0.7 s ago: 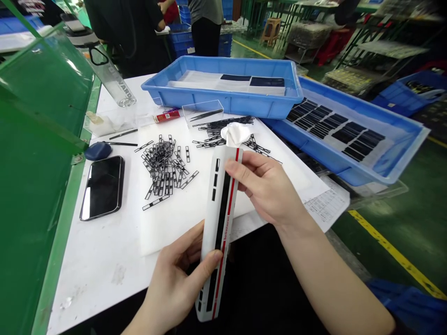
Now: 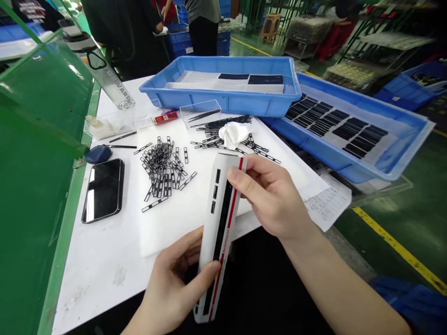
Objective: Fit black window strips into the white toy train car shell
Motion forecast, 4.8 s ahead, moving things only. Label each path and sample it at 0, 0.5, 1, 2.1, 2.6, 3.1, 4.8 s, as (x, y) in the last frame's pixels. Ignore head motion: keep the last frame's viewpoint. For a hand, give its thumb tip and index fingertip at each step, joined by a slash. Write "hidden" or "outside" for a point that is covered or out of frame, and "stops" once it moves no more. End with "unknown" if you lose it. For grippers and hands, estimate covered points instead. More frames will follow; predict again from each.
white toy train car shell: (219, 237) (206, 297) (213, 298) (204, 198) (201, 201) (208, 200) (221, 195)
left hand: (220, 257)/(219, 230) (194, 252)/(197, 221) (186, 226)/(198, 226) (52, 201)/(157, 195) (160, 217)/(179, 211) (178, 246)/(184, 216) (181, 226)/(186, 205)
right hand: (223, 172)/(225, 182) (211, 262)/(186, 267) (205, 276)/(185, 247) (254, 229)/(247, 242) (232, 194)/(219, 197) (169, 161)/(176, 166) (201, 213)/(196, 213)

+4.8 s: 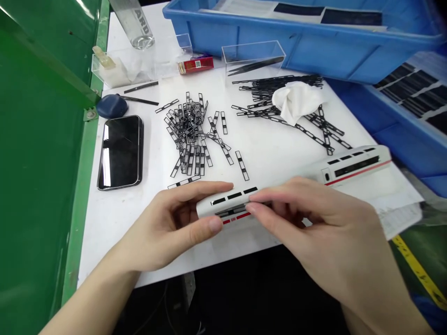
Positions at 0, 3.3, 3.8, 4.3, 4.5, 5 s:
white toy train car shell: (297, 189) hidden hidden (288, 196) (291, 199) (285, 195)
dark tinted window strip: hidden hidden hidden hidden (301, 241) (245, 228)

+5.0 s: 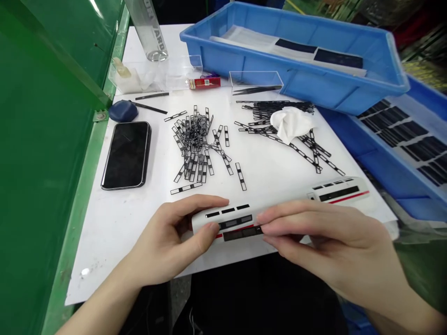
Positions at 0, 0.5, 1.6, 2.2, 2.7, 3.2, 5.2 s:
white toy train car shell: (279, 205) (277, 205) (270, 209) (267, 213) (268, 205) (276, 198) (274, 199)
black-framed clear window strip: (235, 221) (236, 219) (236, 221) (235, 217) (234, 214) (233, 206) (228, 207)
dark tinted window strip: (243, 233) (244, 230) (254, 201) (249, 208) (248, 242) hidden (288, 254)
left hand: (220, 222)/(228, 205) (221, 221)/(229, 203) (221, 226)/(230, 207) (223, 219)/(230, 202) (225, 218)/(230, 198) (223, 205)/(225, 192) (220, 208)/(221, 194)
right hand: (268, 234)/(265, 237) (263, 235)/(266, 237) (270, 193)/(249, 185) (248, 200)/(244, 206) (263, 199)/(246, 197) (292, 272)/(276, 266) (313, 257)/(299, 247)

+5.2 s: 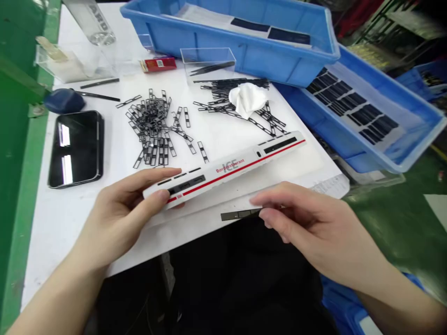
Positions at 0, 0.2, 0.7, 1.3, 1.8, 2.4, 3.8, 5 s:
white toy train car shell: (229, 169) (231, 171) (222, 164) (227, 170) (232, 105) (253, 120) (221, 93) (207, 105)
dark tinted window strip: (241, 214) (221, 189) (185, 194) (189, 193) (169, 182) (199, 200) (187, 195) (188, 190)
left hand: (176, 185)/(179, 174) (174, 194)/(180, 176) (167, 201)/(178, 175) (182, 200)/(186, 177) (154, 198)/(143, 165) (193, 222)/(195, 185) (189, 210)/(186, 179) (198, 216)/(187, 175)
right hand: (262, 211)/(249, 206) (238, 187)/(231, 184) (206, 186)/(202, 182) (197, 189)/(205, 185) (186, 198)/(203, 164) (188, 210)/(192, 192) (183, 187)/(184, 168) (181, 195)/(178, 184)

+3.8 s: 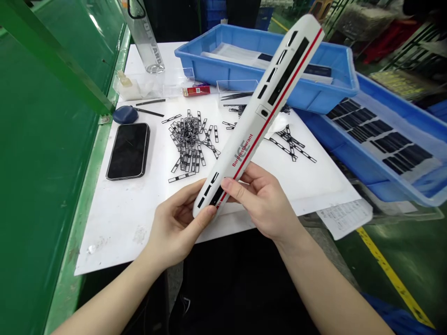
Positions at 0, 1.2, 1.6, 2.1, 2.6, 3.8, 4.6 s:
white toy train car shell: (255, 121) (243, 128) (240, 128) (244, 134) (246, 133) (238, 120) (238, 126)
dark tinted window strip: (218, 195) (218, 192) (218, 190) (222, 192) (223, 191) (212, 187) (211, 187)
left hand: (216, 208)/(218, 182) (222, 215)/(218, 179) (223, 218)/(217, 180) (226, 223)/(221, 180) (226, 227)/(219, 182) (215, 201)/(208, 179) (213, 201)/(206, 178)
right hand: (219, 187)/(219, 173) (214, 194)/(212, 185) (207, 204)/(208, 185) (207, 213)/(210, 193) (209, 220)/(210, 193) (206, 187)/(206, 172) (209, 173)/(207, 174)

